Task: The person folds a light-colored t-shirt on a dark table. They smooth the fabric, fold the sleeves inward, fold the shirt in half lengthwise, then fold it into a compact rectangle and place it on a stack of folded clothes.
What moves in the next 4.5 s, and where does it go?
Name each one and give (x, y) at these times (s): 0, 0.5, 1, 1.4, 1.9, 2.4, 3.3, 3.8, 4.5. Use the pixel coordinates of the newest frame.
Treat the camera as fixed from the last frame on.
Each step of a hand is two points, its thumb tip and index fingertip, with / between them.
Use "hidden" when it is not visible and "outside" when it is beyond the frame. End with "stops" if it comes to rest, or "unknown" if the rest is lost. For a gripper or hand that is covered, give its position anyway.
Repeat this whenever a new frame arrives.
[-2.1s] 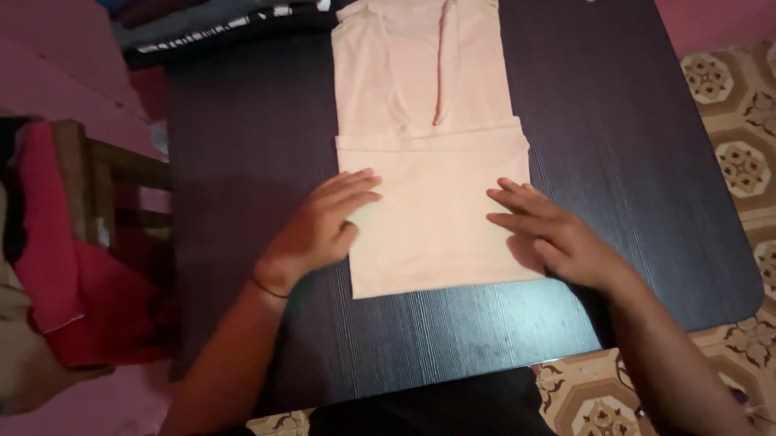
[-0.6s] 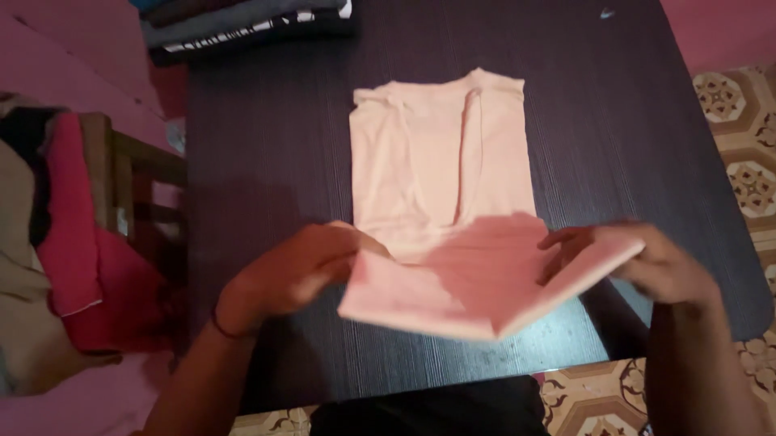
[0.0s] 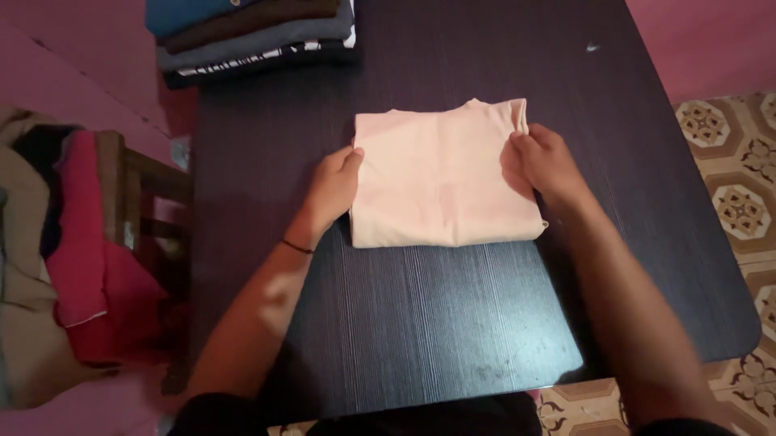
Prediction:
left hand: (362, 154)/(370, 166) (366, 127)/(363, 147) (371, 151)/(355, 156) (361, 203)/(352, 177) (362, 213)/(363, 197) (430, 239)/(412, 182) (382, 162)/(355, 137) (351, 132)/(344, 127) (368, 238)/(343, 209)
right hand: (507, 138)/(503, 146) (509, 133)/(515, 140) (513, 151)/(527, 149) (517, 199)/(531, 173) (510, 200)/(529, 175) (451, 233)/(477, 174) (518, 133)/(524, 115) (493, 113)/(504, 108) (512, 201)/(523, 205)

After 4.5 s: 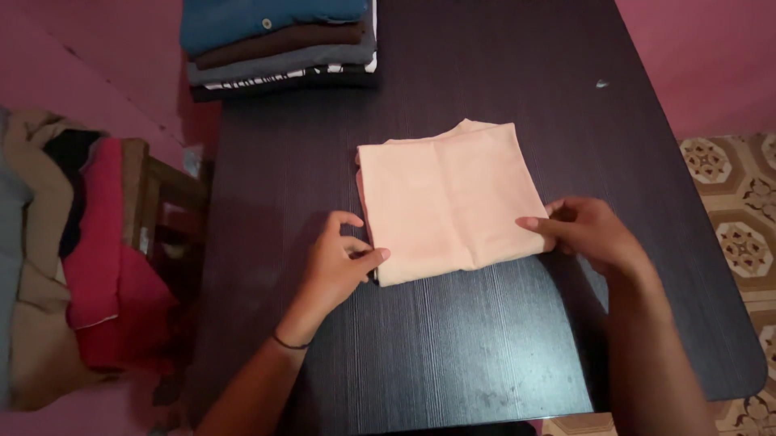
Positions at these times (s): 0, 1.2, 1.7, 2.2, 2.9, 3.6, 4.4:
light peach t-shirt: (450, 202) (448, 199) (449, 200) (443, 198) (447, 187) (453, 189) (457, 189)
left hand: (383, 254)/(359, 224) (380, 251)/(360, 227) (386, 258)/(369, 232) (424, 259)/(409, 214) (387, 231)/(392, 202) (361, 160)/(361, 156) (346, 155)/(351, 153)
right hand: (526, 222)/(536, 226) (537, 223)/(539, 195) (531, 226)/(540, 223) (478, 233)/(492, 187) (498, 193)/(489, 151) (447, 158)/(452, 125) (453, 178)/(431, 156)

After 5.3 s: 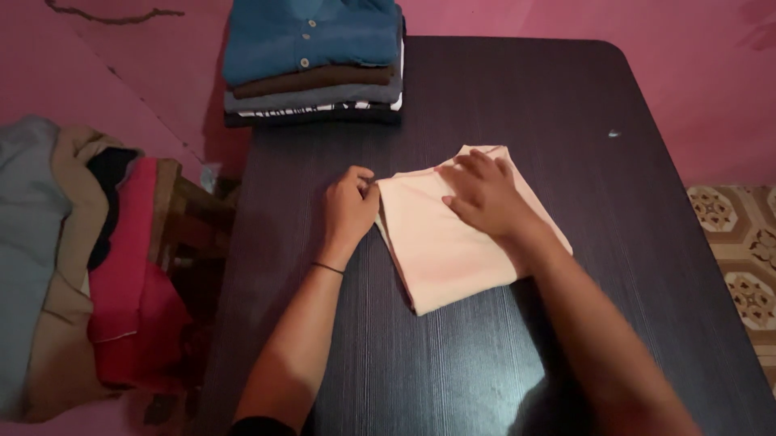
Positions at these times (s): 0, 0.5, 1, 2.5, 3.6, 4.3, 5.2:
light peach t-shirt: (468, 229) (468, 229) (464, 228) (455, 220) (476, 212) (491, 200) (437, 210)
left hand: (375, 188)/(371, 183) (384, 189)/(376, 193) (381, 186)/(375, 193) (447, 252)/(423, 196) (396, 239)/(380, 200) (354, 204)/(356, 198) (308, 189)/(303, 181)
right hand: (443, 199)/(438, 170) (488, 154)/(495, 150) (493, 164)/(496, 150) (473, 190)/(477, 157) (499, 226)/(505, 183) (445, 244)/(413, 225) (526, 223)/(516, 159)

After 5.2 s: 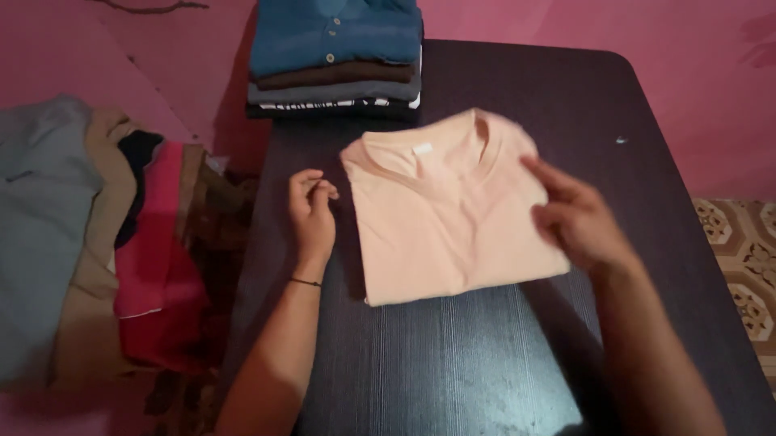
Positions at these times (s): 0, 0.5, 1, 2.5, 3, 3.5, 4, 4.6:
light peach t-shirt: (451, 210) (452, 237) (453, 234) (451, 236) stops
left hand: (324, 184)/(319, 175) (380, 215)/(371, 195) (381, 218)/(374, 198) (380, 215)/(374, 199) (381, 216)/(376, 201) (380, 216)/(376, 200) (393, 236)/(380, 221) (385, 256)/(373, 232)
right hand: (539, 225)/(531, 162) (513, 182)/(519, 177) (507, 162)/(508, 167) (513, 181)/(509, 167) (506, 170)/(504, 171) (504, 180)/(518, 159) (512, 238)/(526, 217) (514, 269)/(527, 240)

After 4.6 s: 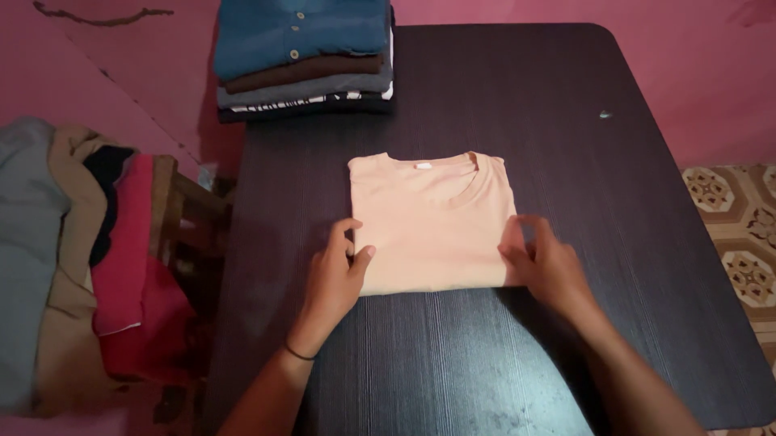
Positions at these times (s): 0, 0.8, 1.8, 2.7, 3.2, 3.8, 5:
light peach t-shirt: (434, 225) (437, 227) (434, 228) (436, 230) (420, 230) (350, 164) outside
left hand: (371, 251)/(359, 227) (407, 258)/(387, 225) (371, 243)/(350, 241) (373, 230)/(372, 246) (352, 237)/(349, 223) (271, 182)/(272, 165) outside
right hand: (505, 254)/(517, 222) (456, 261)/(466, 219) (495, 241)/(520, 232) (507, 222)/(501, 232) (484, 229)/(486, 207) (420, 158)/(417, 136) outside

